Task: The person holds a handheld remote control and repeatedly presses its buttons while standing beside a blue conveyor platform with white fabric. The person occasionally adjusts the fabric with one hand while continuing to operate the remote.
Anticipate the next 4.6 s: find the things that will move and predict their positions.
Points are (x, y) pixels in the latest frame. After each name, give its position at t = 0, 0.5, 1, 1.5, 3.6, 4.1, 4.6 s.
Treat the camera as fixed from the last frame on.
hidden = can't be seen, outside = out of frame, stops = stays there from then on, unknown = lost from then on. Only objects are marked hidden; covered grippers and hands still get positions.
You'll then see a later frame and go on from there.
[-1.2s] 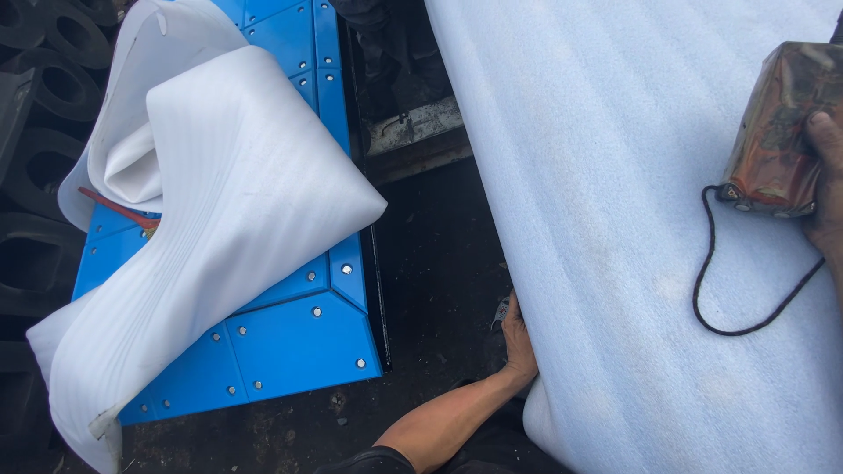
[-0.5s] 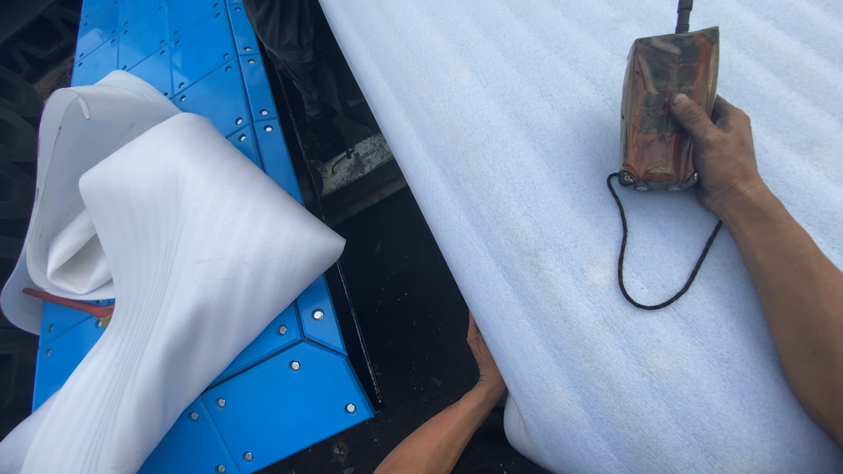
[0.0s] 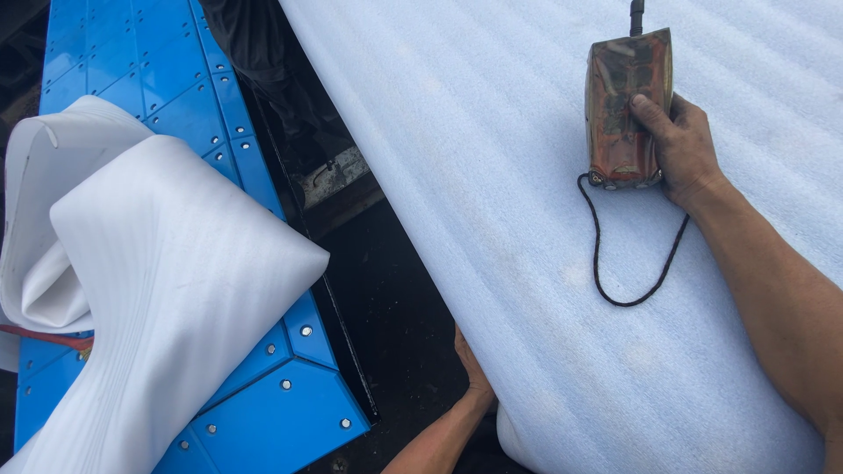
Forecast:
plastic-wrapped orange remote control: (628, 109) (624, 110) (623, 114) (624, 109) hidden hidden (624, 126)

